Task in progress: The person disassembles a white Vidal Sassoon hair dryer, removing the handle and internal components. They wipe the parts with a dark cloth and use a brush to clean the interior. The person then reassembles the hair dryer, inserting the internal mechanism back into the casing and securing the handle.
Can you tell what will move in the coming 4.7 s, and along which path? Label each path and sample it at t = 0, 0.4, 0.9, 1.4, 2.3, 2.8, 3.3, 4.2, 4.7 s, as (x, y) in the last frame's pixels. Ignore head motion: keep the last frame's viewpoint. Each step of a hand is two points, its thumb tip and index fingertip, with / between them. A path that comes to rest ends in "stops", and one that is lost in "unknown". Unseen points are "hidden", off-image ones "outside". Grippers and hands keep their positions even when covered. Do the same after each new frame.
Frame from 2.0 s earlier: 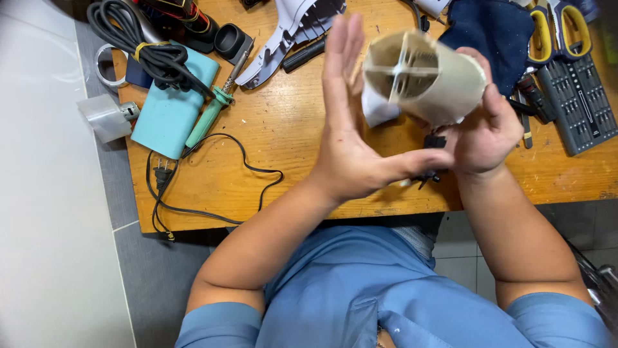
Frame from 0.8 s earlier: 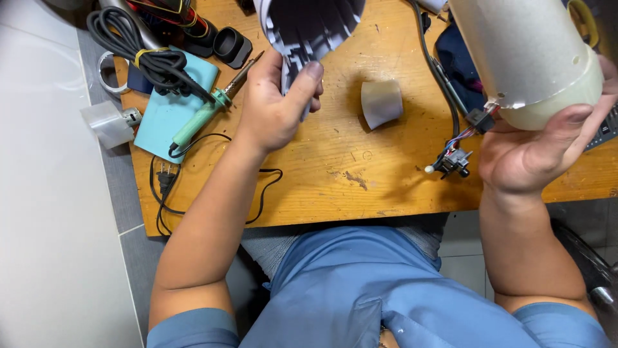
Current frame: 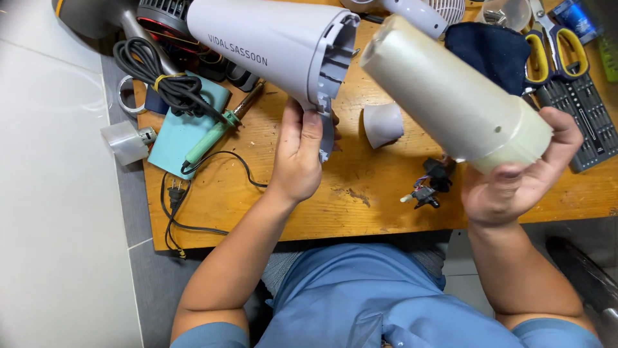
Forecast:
white Vidal Sassoon hair dryer casing: (278, 46) (299, 52) (328, 61) (323, 59) (327, 59) (326, 71) (324, 71) (303, 78) (309, 73)
cream fan and heater assembly: (454, 95) (428, 109) (434, 97) (418, 81) (411, 62) (400, 71) (397, 70) (389, 74) (388, 75)
black wired switch: (435, 168) (402, 160) (384, 139) (382, 132) (383, 113) (378, 122) (376, 123) stops
left hand: (314, 115)/(317, 93) (333, 124)/(336, 108) (361, 133)/(358, 104) (352, 130)/(365, 112) (371, 131)/(379, 118) (368, 146)/(369, 140) (366, 147)/(369, 137) (364, 146)/(358, 134) (365, 145)/(359, 138)
right hand: (511, 172)/(549, 117) (456, 160)/(500, 103) (427, 129)/(471, 67) (414, 110)/(459, 50) (413, 89)/(435, 30) (390, 110)/(425, 37) (401, 110)/(423, 39) (371, 123)/(376, 109) (379, 125)/(388, 117)

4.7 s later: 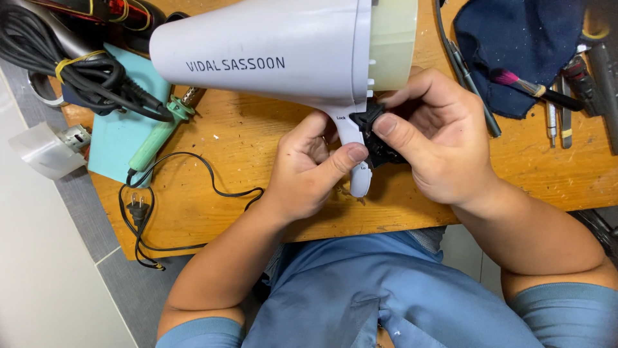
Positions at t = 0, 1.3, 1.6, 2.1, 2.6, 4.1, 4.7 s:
white Vidal Sassoon hair dryer casing: (272, 50) (263, 58) (262, 55) (262, 55) (266, 65) (263, 70) (264, 59)
cream fan and heater assembly: (393, 44) (377, 57) (379, 58) (376, 56) (406, 61) (408, 63) (396, 58)
black wired switch: (369, 118) (365, 119) (383, 110) (378, 107) (379, 120) (374, 127) (371, 121)
left hand: (360, 149)/(351, 137) (353, 147)/(353, 132) (352, 147)/(352, 119) (349, 145)/(351, 106) (358, 151)/(354, 137) stops
right hand: (379, 120)/(391, 108) (359, 152)/(382, 106) (388, 120)/(387, 94) (384, 120)/(386, 88) (366, 134)/(401, 113) (384, 111)/(386, 106) (371, 131)/(384, 102)

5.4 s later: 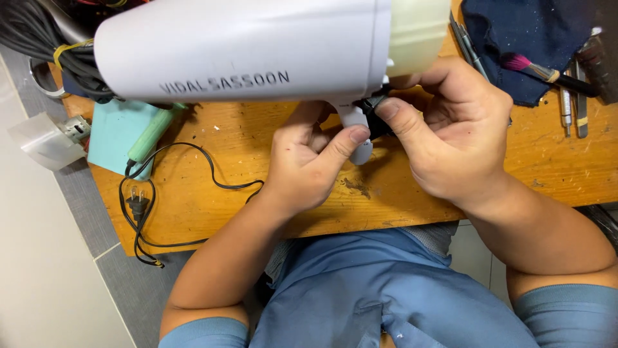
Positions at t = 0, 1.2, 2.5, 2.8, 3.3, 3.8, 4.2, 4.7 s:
white Vidal Sassoon hair dryer casing: (256, 50) (269, 66) (300, 29) (300, 31) (312, 28) (311, 29) (298, 31) (294, 38)
cream fan and heater assembly: (418, 37) (422, 25) (393, 27) (393, 32) (402, 36) (395, 38) (391, 40) (368, 48)
black wired switch: (375, 108) hidden (366, 108) (374, 109) (378, 112) (381, 115) (373, 122) (382, 130)
left hand: (360, 131)/(354, 108) (373, 135)/(375, 122) (349, 143)/(368, 108) (355, 147)/(372, 111) (346, 151)/(373, 116) (340, 156)/(371, 123) (348, 157)/(368, 122) (350, 162)/(378, 127)
right hand: (384, 102)/(397, 83) (383, 107)/(392, 88) (379, 117)/(387, 85) (388, 111)/(392, 92) (398, 112)/(397, 96) (404, 120)/(401, 102) (382, 132)/(390, 103) (399, 136)/(402, 112)

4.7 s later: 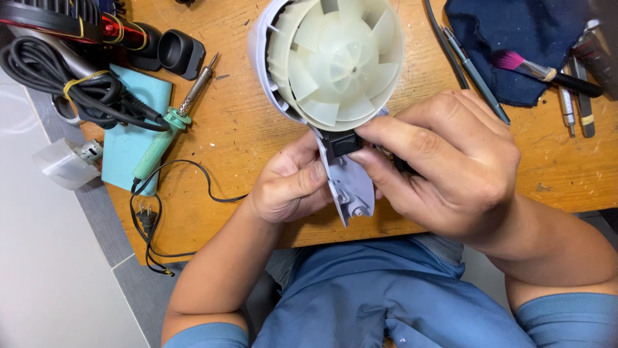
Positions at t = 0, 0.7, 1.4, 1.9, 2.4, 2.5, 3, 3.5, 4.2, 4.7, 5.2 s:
white Vidal Sassoon hair dryer casing: (263, 58) (233, 62) (217, 77) (220, 95) (235, 102) (235, 100) (233, 98) (219, 97) (215, 75) (230, 74) (230, 53)
cream fan and heater assembly: (336, 62) (325, 67) (333, 64) (345, 72) (380, 76) (383, 75) (398, 73) (353, 71) (307, 61) (312, 72) (316, 95)
black wired switch: (343, 144) (333, 151) (341, 142) hidden hidden hidden hidden hidden (312, 121) hidden hidden
left hand: (325, 174)/(356, 137) (326, 176)/(340, 138) (336, 163)/(344, 142) (345, 158)/(348, 134) (343, 166)/(359, 151) (346, 164)/(358, 151) (351, 159)/(359, 145) (346, 151)/(350, 132) (320, 166)/(327, 128) (317, 175)/(335, 127) (318, 180)/(327, 128)
right hand: (358, 149)/(362, 125) (345, 154)/(350, 136) (342, 146)/(363, 116) (346, 144)/(366, 110) (364, 121)/(388, 133) (364, 121)/(388, 132) (401, 127)/(375, 106) (351, 128)/(356, 119) (334, 172)/(326, 113) (335, 180)/(324, 140) (331, 187)/(325, 155)

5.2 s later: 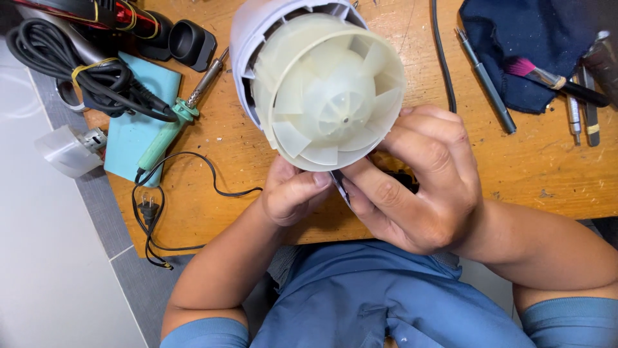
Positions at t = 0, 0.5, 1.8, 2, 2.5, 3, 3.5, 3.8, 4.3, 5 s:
white Vidal Sassoon hair dryer casing: (247, 46) (243, 54) (241, 65) (250, 64) (262, 63) (265, 63) (261, 65) (261, 67) (287, 62) (295, 86)
cream fan and heater assembly: (330, 93) (345, 96) (345, 68) (351, 58) (367, 52) (376, 49) (378, 51) (378, 53) (380, 57) (357, 62)
black wired switch: hidden hidden hidden (346, 125) (353, 127) (354, 119) (354, 118) (354, 119) (357, 112) (332, 125)
left hand: (328, 178)/(339, 127) (338, 175)/(347, 152) (343, 171)/(350, 133) (344, 167)/(349, 127) (347, 166)/(351, 138) (353, 156)/(353, 131) (357, 157)/(352, 140) (357, 158)/(355, 132) (331, 152)/(357, 113) (300, 157)/(340, 137)
right hand: (346, 185)/(342, 152) (361, 160)/(363, 146) (367, 151)/(355, 132) (365, 139)/(357, 119) (361, 128)/(362, 111) (358, 123)/(359, 102) (361, 121)/(364, 99) (359, 118)/(364, 99) (369, 122)/(376, 95) (414, 255)/(421, 230)

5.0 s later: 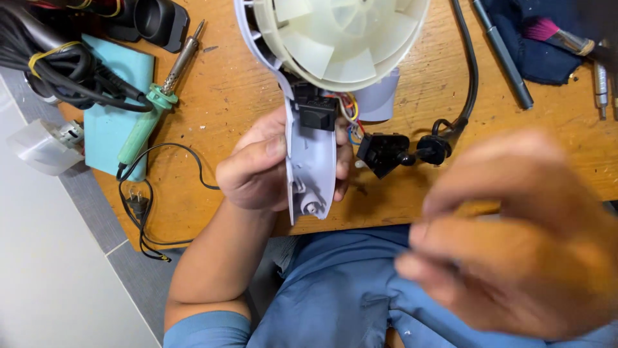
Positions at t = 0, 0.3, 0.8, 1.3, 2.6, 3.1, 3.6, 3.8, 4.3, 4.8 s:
white Vidal Sassoon hair dryer casing: (270, 68) (268, 50) (313, 152) (312, 145) (296, 122) (244, 73) (216, 19) (214, 20) (210, 45) (216, 41)
cream fan and heater assembly: (343, 35) (353, 34) hidden hidden (331, 74) (324, 70) (338, 50) (337, 62) (337, 63) (341, 39)
black wired switch: (317, 112) (322, 103) (320, 98) (320, 87) (315, 123) (315, 129) hidden hidden hidden (340, 118)
left hand: (282, 150)/(327, 126) (285, 145)/(332, 115) (285, 140)/(333, 108) (283, 138)/(330, 102) (279, 155)/(323, 112) (280, 157)/(330, 114) (308, 154)/(333, 107) (320, 157)/(348, 114) (335, 154)/(347, 115) (335, 145)/(342, 100)
right hand: (409, 264)/(417, 236) outside outside outside outside (439, 337)/(381, 311) (323, 150)/(357, 103) (335, 141)/(366, 101) (340, 124)/(378, 95) (347, 107)/(372, 91)

